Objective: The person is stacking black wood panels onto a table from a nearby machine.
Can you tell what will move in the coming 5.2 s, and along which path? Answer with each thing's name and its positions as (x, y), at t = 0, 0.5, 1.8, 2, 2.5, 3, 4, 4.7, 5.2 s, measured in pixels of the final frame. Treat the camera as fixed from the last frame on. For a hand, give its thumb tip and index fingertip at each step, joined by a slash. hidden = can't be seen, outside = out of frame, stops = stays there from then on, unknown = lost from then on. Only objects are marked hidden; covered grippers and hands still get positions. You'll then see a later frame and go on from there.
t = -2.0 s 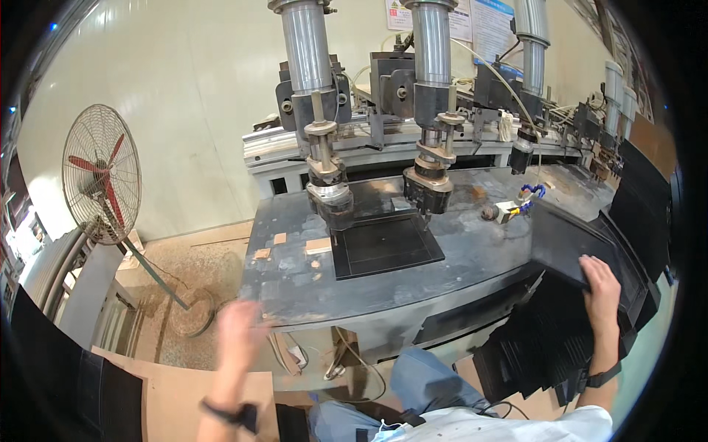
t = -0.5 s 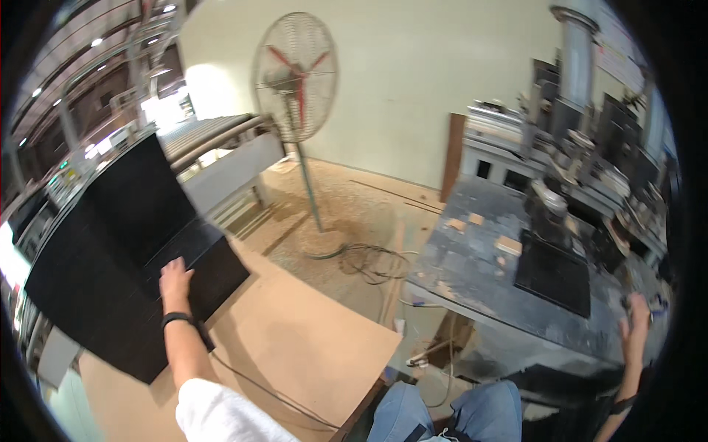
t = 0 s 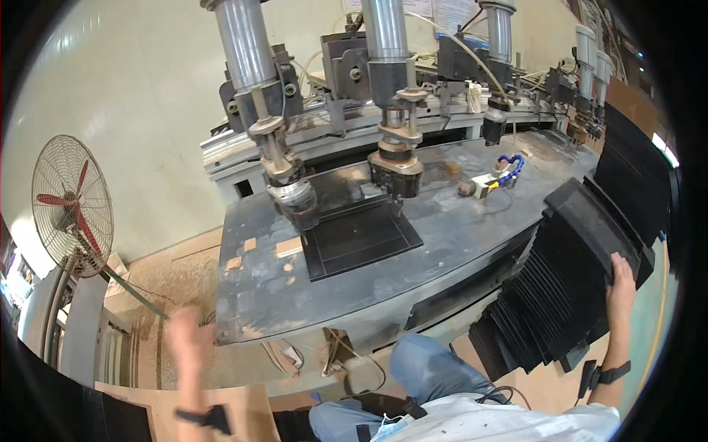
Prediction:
black wood panel: (361, 238) (345, 285) (89, 432) (89, 432) (89, 432) (89, 432) hidden hidden hidden
black wood panel: (592, 230) (405, 247) (355, 238) (355, 238) (353, 292) (158, 424) hidden (91, 436) hidden
black wood panel: hidden (599, 236) (599, 236) (585, 232) (389, 252) (347, 235) (358, 238) (334, 357) (92, 421)
black wood panel: hidden hidden hidden hidden (598, 240) (596, 238) (592, 236) (368, 242) (348, 236)
left hand: (200, 339)/(187, 322) (364, 322)/(360, 296) (107, 422)/(95, 417) (179, 351)/(167, 339) (370, 316)/(365, 291) outside (140, 371)/(131, 360) (308, 394)/(315, 382) outside/(101, 437)
right hand: (610, 282)/(614, 255) (473, 257)/(457, 241) (600, 267)/(609, 241) (602, 281)/(603, 252) (445, 254)/(428, 244) (391, 258)/(381, 239) (600, 290)/(608, 262) (409, 262)/(400, 243) (399, 251)/(388, 232)

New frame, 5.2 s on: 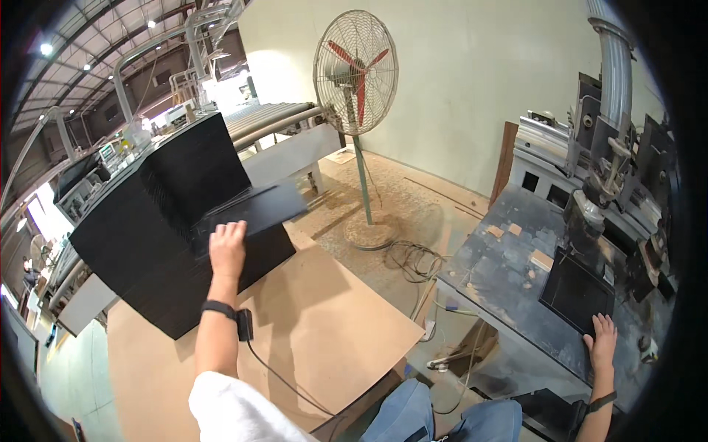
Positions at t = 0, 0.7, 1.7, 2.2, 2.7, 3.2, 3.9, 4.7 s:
black wood panel: (252, 212) hidden (265, 220) hidden hidden hidden hidden hidden
black wood panel: (577, 294) (576, 301) (400, 332) (237, 203) hidden hidden (254, 212) hidden
black wood panel: hidden hidden (575, 298) (579, 295) (574, 299) (566, 288) (409, 337) (242, 203)
black wood panel: hidden hidden hidden hidden hidden (614, 383) (570, 294) (578, 304)
left hand: (240, 239)/(243, 227) (343, 226)/(341, 217) (344, 337)/(356, 331) (222, 223)/(223, 213) (224, 226)/(209, 211) (561, 332)/(567, 300) (364, 345)/(373, 339) (222, 224)/(212, 213)

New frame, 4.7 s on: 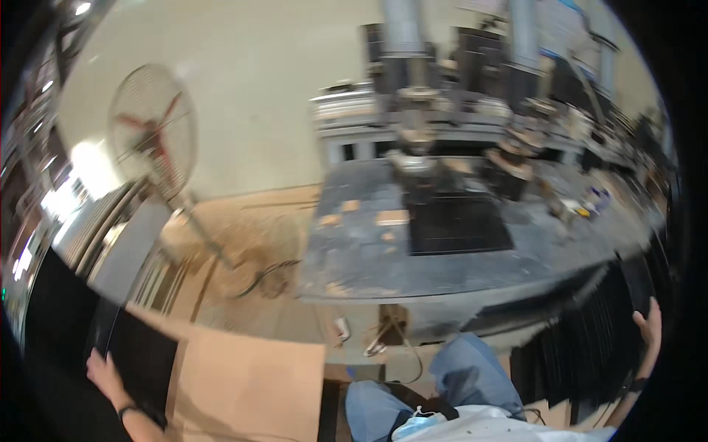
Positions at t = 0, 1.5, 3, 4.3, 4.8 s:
black wood panel: (458, 225) (403, 349) (97, 326) hidden hidden
black wood panel: (639, 290) (480, 234) (461, 223) (111, 346) (81, 343)
black wood panel: hidden (635, 271) (642, 267) (454, 218) (457, 217)
left hand: (107, 357)/(94, 351) (373, 377)/(385, 367) (134, 284)/(118, 262) (137, 360)/(130, 344) (108, 355)/(94, 348)
right hand: (641, 318)/(652, 298) (493, 260)/(490, 244) unknown

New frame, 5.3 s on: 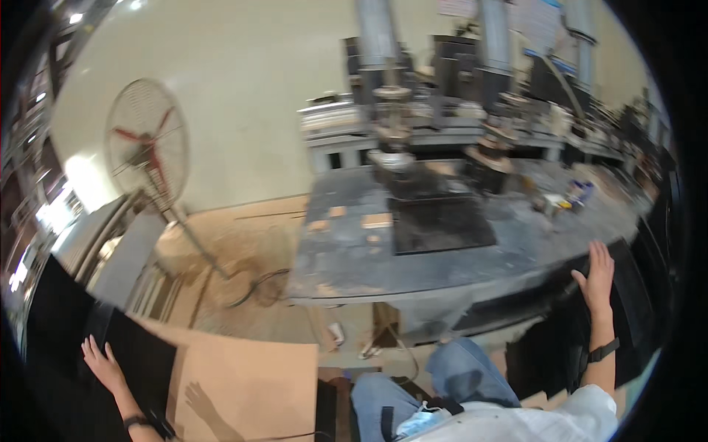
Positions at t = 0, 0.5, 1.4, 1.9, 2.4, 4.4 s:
black wood panel: (441, 224) (441, 223) (243, 361) (101, 333) (95, 339) hidden
black wood panel: (628, 287) (598, 298) (436, 224) (442, 226) stops
left hand: (109, 343)/(95, 333) (456, 261)/(442, 236) (228, 393)/(227, 382) (109, 346)/(100, 340) (133, 320)/(116, 308) (105, 337)/(83, 324)
right hand: (579, 280)/(593, 250) (613, 343)/(613, 324) (465, 251)/(461, 232) unknown

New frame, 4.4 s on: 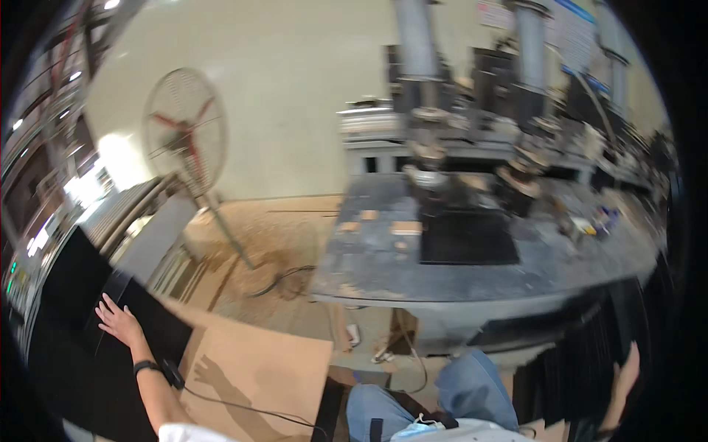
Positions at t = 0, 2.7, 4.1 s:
black wood panel: (628, 320) (446, 266) (107, 296)
black wood panel: hidden (513, 268) (105, 289)
left hand: (122, 308)/(102, 294) (469, 304)/(466, 279) (122, 303)/(110, 291)
right hand: (620, 371)/(634, 344) (553, 290)/(544, 276) (619, 373)/(631, 351)

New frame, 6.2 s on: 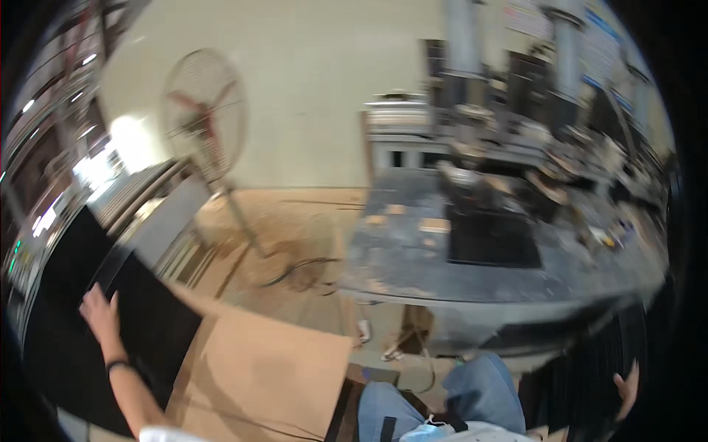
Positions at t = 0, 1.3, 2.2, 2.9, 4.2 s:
black wood panel: (492, 240) (286, 337) (103, 280) (103, 280) hidden
black wood panel: (633, 337) (489, 237) (492, 240) (455, 294) (108, 266)
black wood panel: hidden hidden (630, 342) (520, 273) (496, 241)
left hand: (112, 297)/(95, 285) (247, 369)/(251, 359) (131, 283)/(114, 272) (472, 318)/(480, 305) (110, 280)/(95, 273)
right hand: (619, 382)/(634, 360) (519, 269)/(516, 253) (613, 392)/(630, 370) (566, 296)/(559, 282) unknown

